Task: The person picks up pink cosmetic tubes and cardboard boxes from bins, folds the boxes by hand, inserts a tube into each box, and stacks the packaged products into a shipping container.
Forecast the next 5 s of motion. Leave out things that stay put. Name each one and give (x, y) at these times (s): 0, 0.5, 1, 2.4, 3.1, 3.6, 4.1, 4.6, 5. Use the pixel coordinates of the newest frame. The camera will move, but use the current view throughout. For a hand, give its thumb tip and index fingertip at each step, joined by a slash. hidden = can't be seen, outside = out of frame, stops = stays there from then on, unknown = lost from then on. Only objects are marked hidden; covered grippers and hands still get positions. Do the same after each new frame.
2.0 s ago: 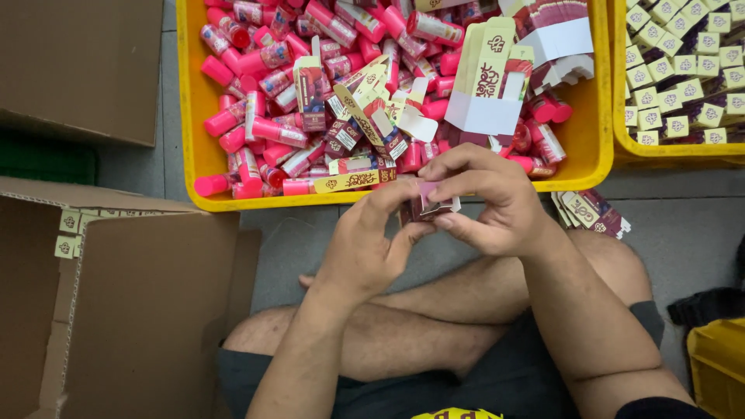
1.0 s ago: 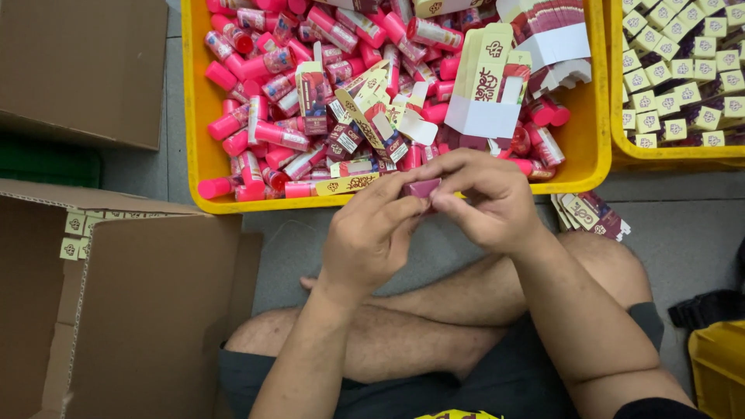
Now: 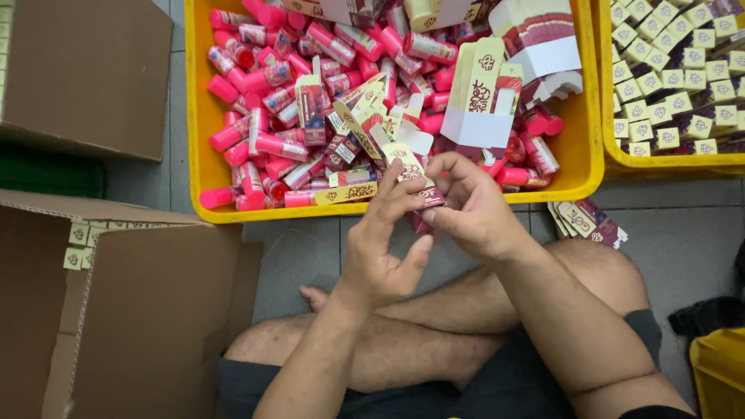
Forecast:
cream and maroon product box: (413, 184) (411, 184) (418, 173) (349, 160) (407, 187) (409, 192) (415, 210) (409, 211) (396, 217)
pink cosmetic tube: hidden hidden hidden (518, 137) (483, 167) (487, 182) (457, 189) (415, 212) hidden
left hand: (430, 226)/(427, 202) (415, 222)/(414, 208) (417, 223)/(413, 203) (363, 186)/(342, 154) (412, 221)/(397, 178) (411, 224)/(404, 179) (416, 236)/(418, 186) (410, 229)/(408, 184) (405, 224)/(401, 189)
right hand: (425, 217)/(428, 171) (419, 229)/(420, 179) (432, 226)/(431, 174) (515, 150)/(531, 141) (510, 170)/(473, 146) (497, 187)/(510, 167) (484, 186)/(455, 163) (424, 201)/(408, 192) (406, 212)/(395, 202)

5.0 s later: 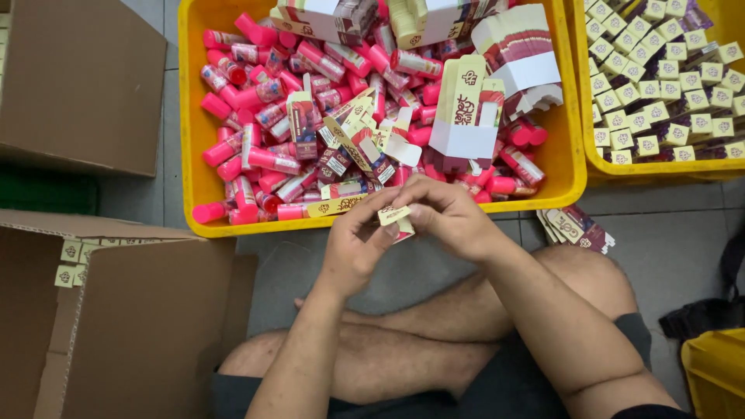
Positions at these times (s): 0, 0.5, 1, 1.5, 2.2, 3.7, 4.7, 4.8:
cream and maroon product box: (396, 222) (399, 217) (404, 222) (401, 212) (396, 216) (222, 171) hidden hidden
cream and maroon product box: (339, 206) (339, 206) (339, 206) (339, 206) (339, 206) (347, 202) (220, 173) (218, 170)
pink cosmetic tube: (274, 161) (274, 161) (274, 161) (274, 161) (274, 161) (274, 161) (278, 154) (292, 133)
left hand: (404, 229)/(400, 195) (409, 242)/(398, 198) (400, 228)/(400, 205) (394, 224)/(395, 201) (402, 246)/(391, 204) (284, 179)/(251, 157) (258, 182)/(218, 157) (262, 185)/(221, 157)
right hand: (405, 217)/(394, 208) (412, 209)/(408, 196) (407, 220)/(408, 209) (403, 228)/(404, 211) (411, 224)/(408, 217) (391, 196)/(392, 180) (302, 150)/(282, 120) (308, 150)/(294, 99)

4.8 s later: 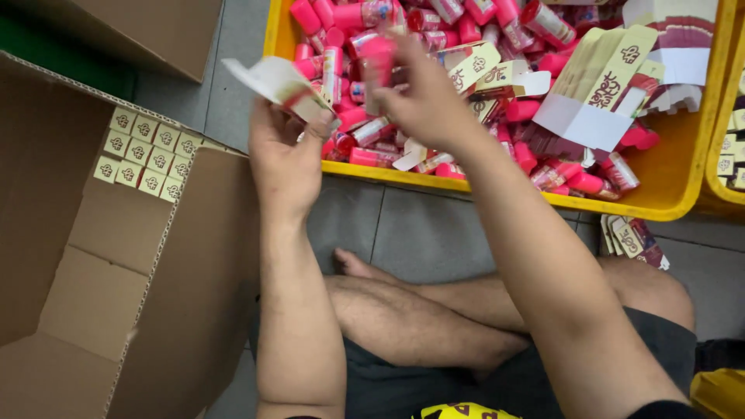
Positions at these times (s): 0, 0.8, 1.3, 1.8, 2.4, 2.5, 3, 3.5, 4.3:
cream and maroon product box: hidden (310, 117) (310, 117) (310, 117) (310, 117) (310, 117) (310, 117) (332, 121) (368, 128)
cream and maroon product box: (293, 95) (406, 148) (417, 134) (425, 150) (432, 142) (436, 149) (437, 158) (354, 100) (283, 147)
pink cosmetic tube: (377, 70) (438, 133) (425, 125) hidden hidden hidden hidden hidden hidden
left hand: (329, 122)/(294, 85) (392, 175)/(405, 132) (396, 157)/(413, 117) (430, 151)/(435, 126) (439, 174)/(429, 132) (436, 182)/(430, 138) (437, 191)/(426, 141) (368, 145)/(362, 125) (310, 190)/(272, 145)
right hand: (380, 96)/(379, 36) (432, 159)/(438, 104) (427, 146)/(440, 137) (432, 146)/(428, 129) (440, 168)/(435, 134) (439, 165)/(440, 141) (455, 168)/(450, 162) (422, 111)/(418, 63) (391, 153)/(373, 96)

